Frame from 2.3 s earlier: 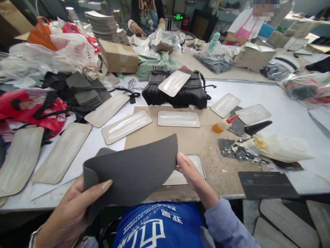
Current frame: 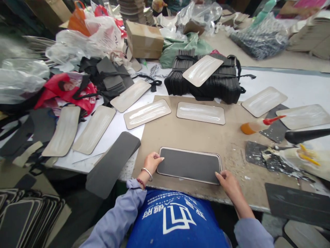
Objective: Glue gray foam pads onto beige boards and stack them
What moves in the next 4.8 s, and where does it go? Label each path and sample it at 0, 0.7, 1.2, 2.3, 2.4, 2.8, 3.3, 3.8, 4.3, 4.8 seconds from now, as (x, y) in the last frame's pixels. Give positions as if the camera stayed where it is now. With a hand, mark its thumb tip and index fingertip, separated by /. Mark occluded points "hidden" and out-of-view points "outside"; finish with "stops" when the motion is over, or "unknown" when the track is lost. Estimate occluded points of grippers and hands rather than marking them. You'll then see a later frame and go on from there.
beige board: (201, 113) (201, 113) (201, 113) (201, 113) (201, 113) (201, 113) (201, 113) (201, 113) (200, 113) (198, 125)
left hand: (164, 158)/(159, 159) (163, 158)/(159, 160) (160, 157)/(158, 158) (179, 165)/(179, 152) (180, 165)/(179, 152) (182, 166)/(179, 152) (182, 167)/(179, 152) (172, 150)/(172, 141) (175, 129)/(173, 125) (173, 121)/(170, 119)
right hand: (217, 173)/(220, 177) (216, 173)/(219, 177) (216, 173)/(218, 177) (217, 173)/(220, 177) (218, 174)/(222, 177) (203, 162)/(207, 153) (198, 162)/(202, 152) (225, 128)/(226, 126) (222, 123)/(223, 125) (216, 144)/(221, 149)

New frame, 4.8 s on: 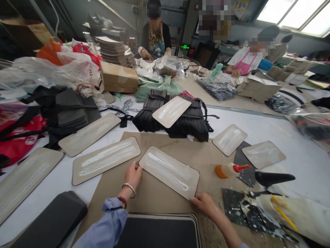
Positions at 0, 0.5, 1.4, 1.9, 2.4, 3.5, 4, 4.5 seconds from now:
beige board: (169, 172) (168, 171) (162, 180) stops
gray foam pad: (52, 224) (52, 224) (52, 224) (52, 224) (64, 236) outside outside (133, 231)
left hand: (141, 166)/(138, 162) (142, 165)/(140, 163) (123, 236)/(126, 224) outside outside unknown
right hand: (190, 197)/(197, 205) (188, 164)/(191, 167) (188, 244)/outside unknown

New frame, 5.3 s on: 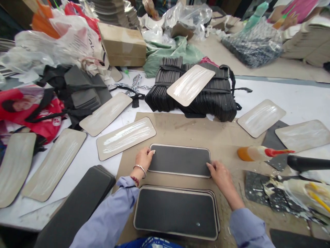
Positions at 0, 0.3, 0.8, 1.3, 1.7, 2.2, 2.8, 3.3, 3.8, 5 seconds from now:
beige board: (179, 161) (179, 161) (179, 161) (179, 161) (179, 161) (179, 161) (179, 161) (179, 161) (180, 161) (178, 202)
gray foam pad: (179, 161) (180, 161) (178, 160) (179, 161) (180, 161) (180, 161) (179, 160) (178, 160) (181, 161) (178, 202)
left hand: (153, 151)/(151, 155) (153, 151)/(152, 154) (153, 150)/(151, 154) (152, 151)/(151, 154) (152, 151)/(151, 154) (155, 153)/(153, 151) (173, 164)/(172, 150) (174, 165)/(173, 150) (152, 155)/(150, 147) (122, 203)/(126, 200)
right hand: (209, 164)/(212, 170) (209, 164)/(213, 170) (209, 164)/(212, 170) (208, 164)/(213, 170) (208, 164)/(212, 170) (207, 163)/(212, 170) (207, 164)/(212, 170) (196, 156)/(202, 145) (208, 160)/(209, 155) (214, 193)/(214, 189)

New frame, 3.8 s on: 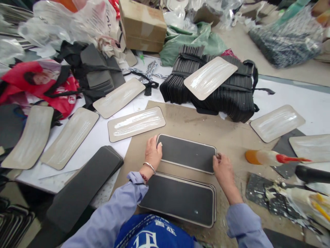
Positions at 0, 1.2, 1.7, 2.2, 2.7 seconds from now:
beige board: (186, 154) (178, 190) stops
gray foam pad: (186, 154) (178, 190) stops
beige board: (136, 124) (136, 124) (136, 121) (170, 140) (187, 157)
left hand: (161, 143)/(159, 136) (131, 181)/(134, 179) (108, 131)/(110, 131) (138, 141)/(141, 140) (103, 176)/(100, 171)
right hand: (215, 156)/(216, 153) (216, 187)/(217, 184) (165, 119)/(164, 121) (197, 146)/(198, 150) (195, 162)/(196, 161)

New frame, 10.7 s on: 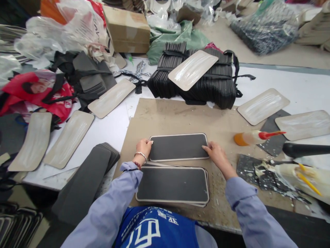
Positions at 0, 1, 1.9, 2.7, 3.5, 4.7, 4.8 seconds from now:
beige board: (178, 147) (178, 147) (179, 147) (176, 153) (173, 186) (165, 180) (165, 180)
gray foam pad: (178, 147) (180, 148) (180, 147) (177, 152) (173, 185) (165, 180) (165, 180)
beige board: (193, 70) (193, 70) (193, 70) (193, 70) (193, 70) (192, 83) (191, 94)
left hand: (152, 142)/(151, 145) (170, 152)/(170, 139) (158, 144)/(155, 134) (139, 145)/(141, 146) (138, 176)/(138, 178) (102, 184)/(101, 178) (96, 186)/(94, 179)
right hand: (204, 146)/(209, 150) (204, 146)/(209, 151) (206, 141)/(207, 139) (208, 154)/(212, 160) (208, 185)/(212, 192) (186, 111)/(185, 111) (186, 124)/(185, 123)

